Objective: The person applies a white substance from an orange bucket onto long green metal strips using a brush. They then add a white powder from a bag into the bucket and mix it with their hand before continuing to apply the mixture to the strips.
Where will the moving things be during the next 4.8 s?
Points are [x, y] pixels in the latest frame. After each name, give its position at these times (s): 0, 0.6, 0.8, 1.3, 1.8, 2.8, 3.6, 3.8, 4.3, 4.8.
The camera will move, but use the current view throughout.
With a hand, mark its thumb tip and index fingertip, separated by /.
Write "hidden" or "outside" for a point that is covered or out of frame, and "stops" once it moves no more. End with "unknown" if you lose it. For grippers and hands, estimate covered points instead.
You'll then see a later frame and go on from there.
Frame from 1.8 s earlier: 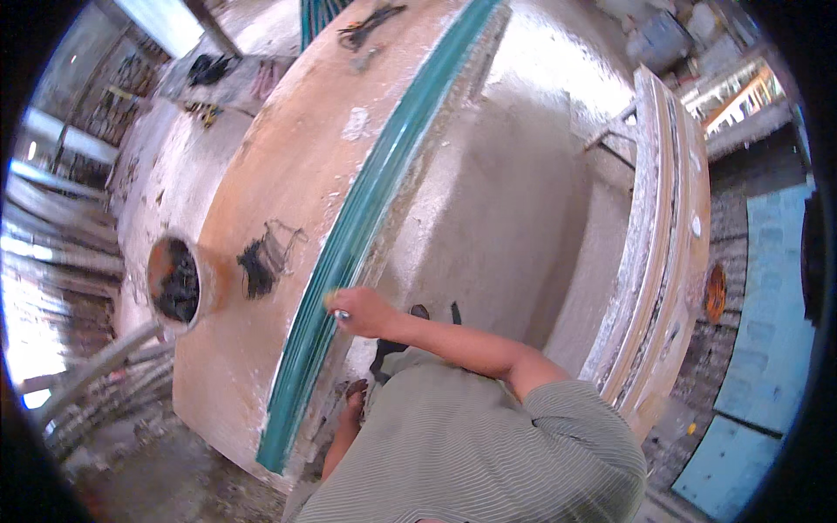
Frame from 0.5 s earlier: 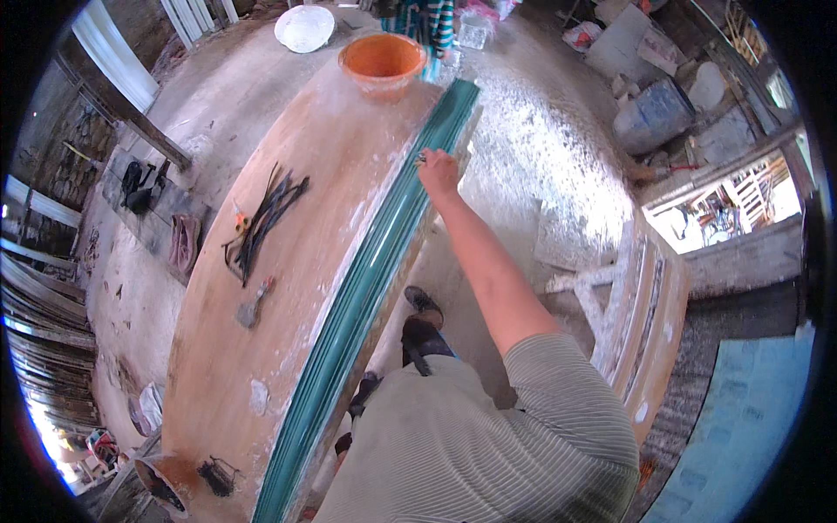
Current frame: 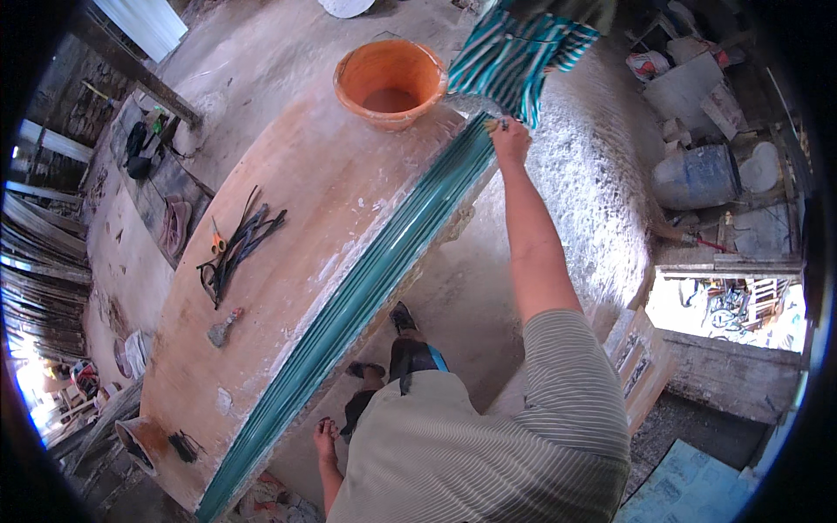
paintbrush with blue handle: [498, 126] [482, 144] [451, 181] [338, 320] [252, 426] [193, 507] [214, 485] [218, 471] [241, 434] [276, 367]
left hand: [327, 420]/[329, 417] [346, 432]/[347, 429] [358, 437]/[359, 435] [354, 450]/[353, 446] [365, 493]/[366, 491] outside [319, 522]/[323, 517] [291, 511]/[292, 507] [373, 489]/[376, 487] [423, 454]/[421, 451]
right hand: [499, 125]/[501, 120] [479, 152]/[476, 145] [447, 190]/[446, 185] [335, 327]/[334, 321] [249, 429]/[248, 423] [195, 512]/[194, 506] [215, 487]/[214, 484] [222, 472]/[221, 468] [243, 436]/[243, 428] [275, 367]/[272, 356]

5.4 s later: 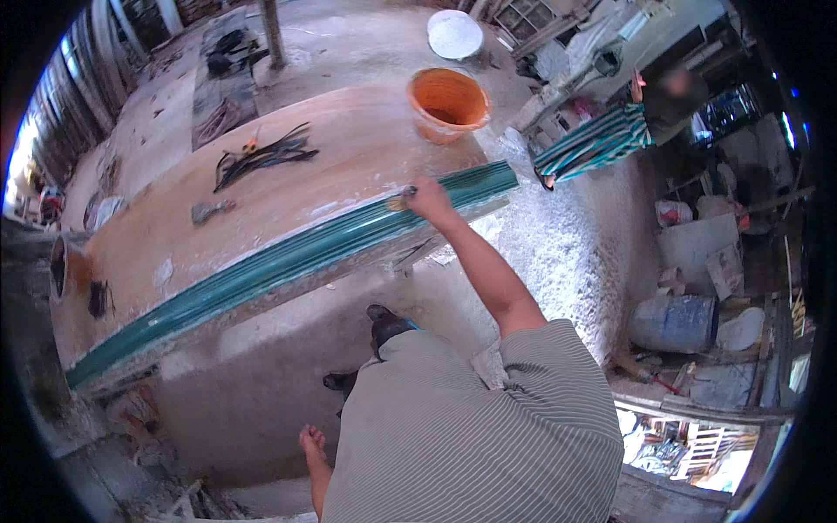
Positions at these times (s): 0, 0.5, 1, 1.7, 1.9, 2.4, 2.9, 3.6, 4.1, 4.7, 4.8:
paintbrush with blue handle: [403, 197] [530, 169] [470, 192] [167, 309] [132, 331] [83, 367] [78, 388] [108, 363] [158, 339] [290, 280] [313, 266]
left hand: [306, 423]/[309, 423] [314, 362]/[313, 360] [337, 430]/[338, 428] [228, 457]/[232, 455] [236, 464]/[240, 461] [177, 465]/[182, 462] [143, 458]/[147, 457] [129, 403]/[136, 404] [122, 492]/[133, 501] unknown
right hand: [405, 195]/[411, 191] [531, 170]/[531, 167] [463, 190]/[464, 188] [162, 306]/[163, 304] [127, 329]/[129, 327] [79, 367]/[82, 366] [82, 392]/[78, 389] [111, 367]/[110, 364] [162, 346]/[159, 340] [295, 287]/[294, 280] [318, 273]/[319, 266]

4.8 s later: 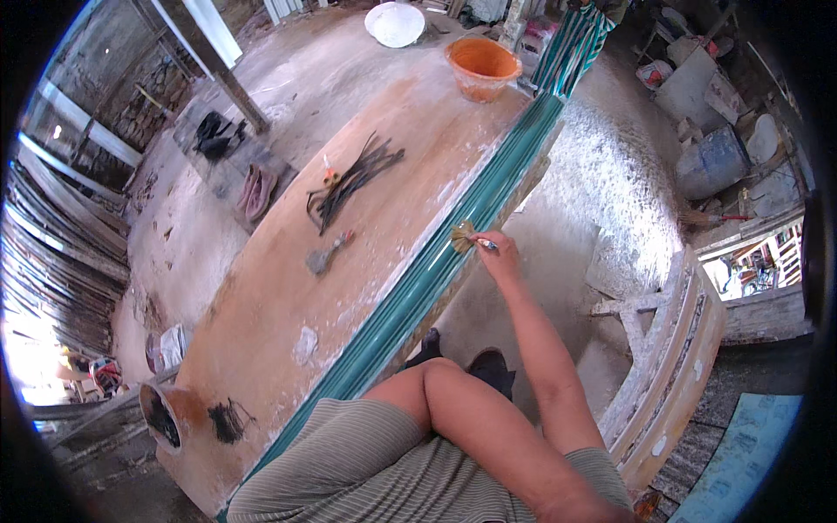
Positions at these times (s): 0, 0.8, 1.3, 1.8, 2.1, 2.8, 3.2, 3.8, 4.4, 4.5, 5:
paintbrush with blue handle: [471, 239] [570, 105] [567, 97] [535, 146] [487, 203] [287, 448] [249, 500] [216, 510] outside outside [472, 510]
right hand: [479, 243]/[477, 236] [569, 104]/[569, 103] [566, 97]/[564, 94] [533, 147]/[530, 141] [486, 204]/[484, 201] [289, 456]/[288, 452] [249, 505]/[250, 499] [217, 510]/[215, 505] outside outside [479, 516]/[478, 513]

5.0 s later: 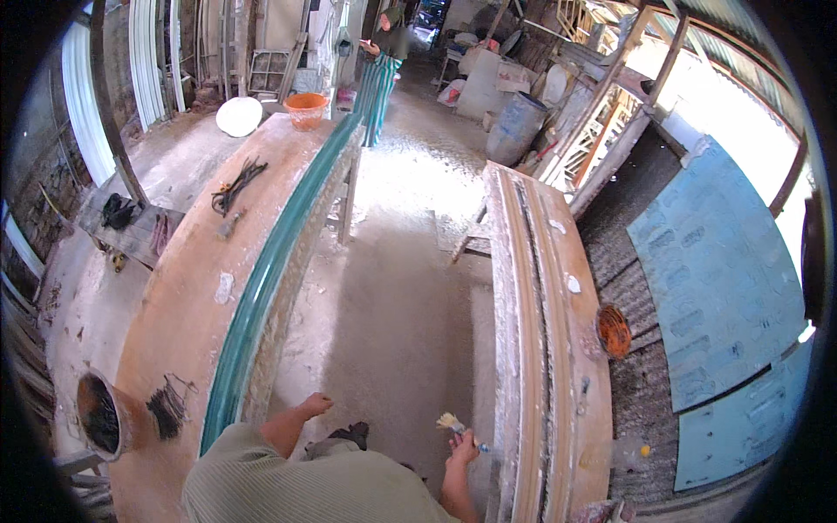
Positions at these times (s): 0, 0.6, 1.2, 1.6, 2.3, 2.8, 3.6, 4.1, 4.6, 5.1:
paintbrush with blue handle: [459, 430] [468, 383] [442, 246] [444, 200] [445, 116] [463, 142] [452, 152] [431, 116] [398, 97] [385, 100]
orange bucket with wire handle: [306, 110] [306, 110] [306, 110] [306, 110] [397, 111] [427, 136] [427, 142] [398, 109] [378, 97] [373, 101]
left hand: [335, 402]/[332, 405] [348, 282]/[348, 286] [331, 149]/[333, 152] [302, 122]/[298, 131] [375, 103]/[375, 105] [408, 125]/[404, 127] [414, 126]/[409, 127] [383, 98]/[381, 100] [357, 95]/[357, 98] [367, 97]/[370, 99]
right hand: [471, 429]/[468, 430] [465, 377]/[462, 380] [445, 242]/[445, 247] [452, 290]/[458, 293] [443, 116]/[443, 112] [459, 141]/[462, 146] [450, 151]/[454, 153] [422, 112]/[423, 115] [393, 98]/[395, 102] [378, 103]/[377, 107]

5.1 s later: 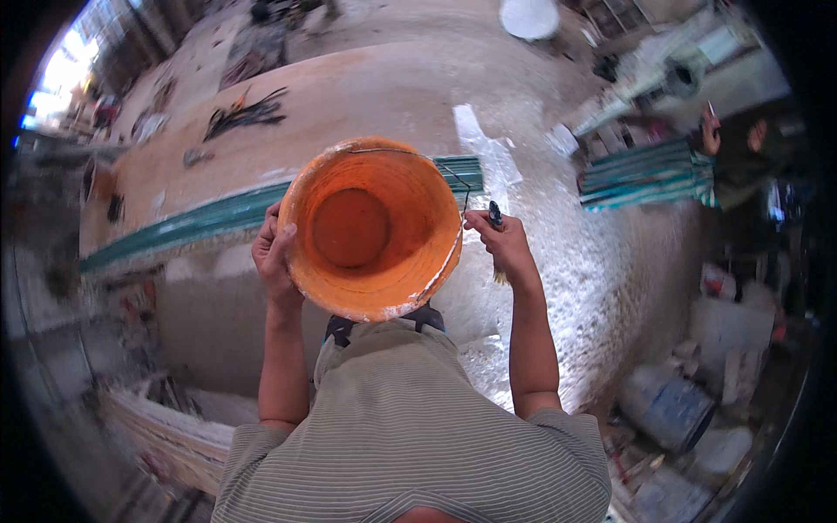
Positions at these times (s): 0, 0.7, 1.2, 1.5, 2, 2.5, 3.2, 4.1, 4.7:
paintbrush with blue handle: [497, 233] [214, 289] [173, 316] [140, 299] [80, 294] [104, 348] [172, 447] [263, 510] [240, 516]
orange bucket with wire handle: [370, 229] [166, 348] [142, 370] [115, 374] [113, 389] [118, 419] [165, 417] [220, 425] [229, 458]
left hand: [290, 226]/[295, 237] [160, 381]/[168, 390] [144, 395]/[150, 398] [129, 392]/[134, 395] [126, 402]/[129, 404] [130, 423]/[134, 422] [162, 403]/[162, 396] [185, 407]/[200, 404] [206, 428]/[209, 424]
right hand: [467, 221]/[465, 223] [213, 306]/[223, 305] [161, 320]/[167, 320] [146, 312]/[150, 310] [82, 305]/[83, 300] [101, 353]/[104, 347] [170, 455]/[173, 451] [265, 511]/[267, 511] [238, 513]/[240, 515]

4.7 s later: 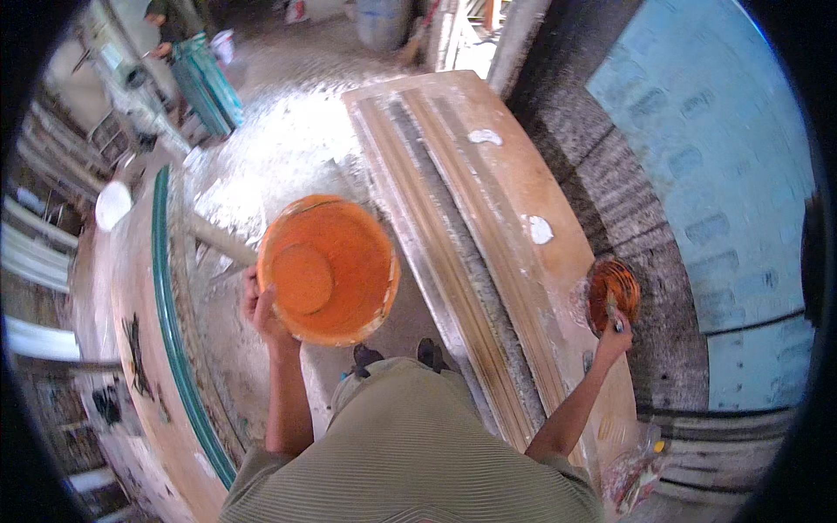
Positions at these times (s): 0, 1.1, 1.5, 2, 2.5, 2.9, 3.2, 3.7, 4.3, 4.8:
paintbrush with blue handle: [615, 315] [331, 277] [339, 311] [323, 233] [320, 306] [338, 274] [313, 294] [366, 251] [312, 326] [350, 346]
orange bucket with wire handle: [328, 271] [312, 288] [301, 282] [313, 265] [311, 265] [312, 275] [309, 271] [319, 275] [334, 282] [309, 279]
left hand: [266, 297]/[266, 296] [263, 309]/[258, 320] [248, 290]/[247, 292] [240, 297]/[249, 272] [230, 310]/[240, 277] [240, 309]/[253, 312] [241, 301]/[254, 289] [251, 272]/[265, 259] [221, 289]/[263, 285] [201, 290]/[242, 282]
right hand: [611, 320]/[615, 316] [336, 298]/[327, 292] [343, 316]/[333, 307] [311, 251]/[313, 243] [306, 297]/[306, 294] [342, 280]/[330, 270] [310, 295]/[298, 283] [366, 288]/[349, 269] [326, 323]/[318, 312] [353, 354]/[349, 347]

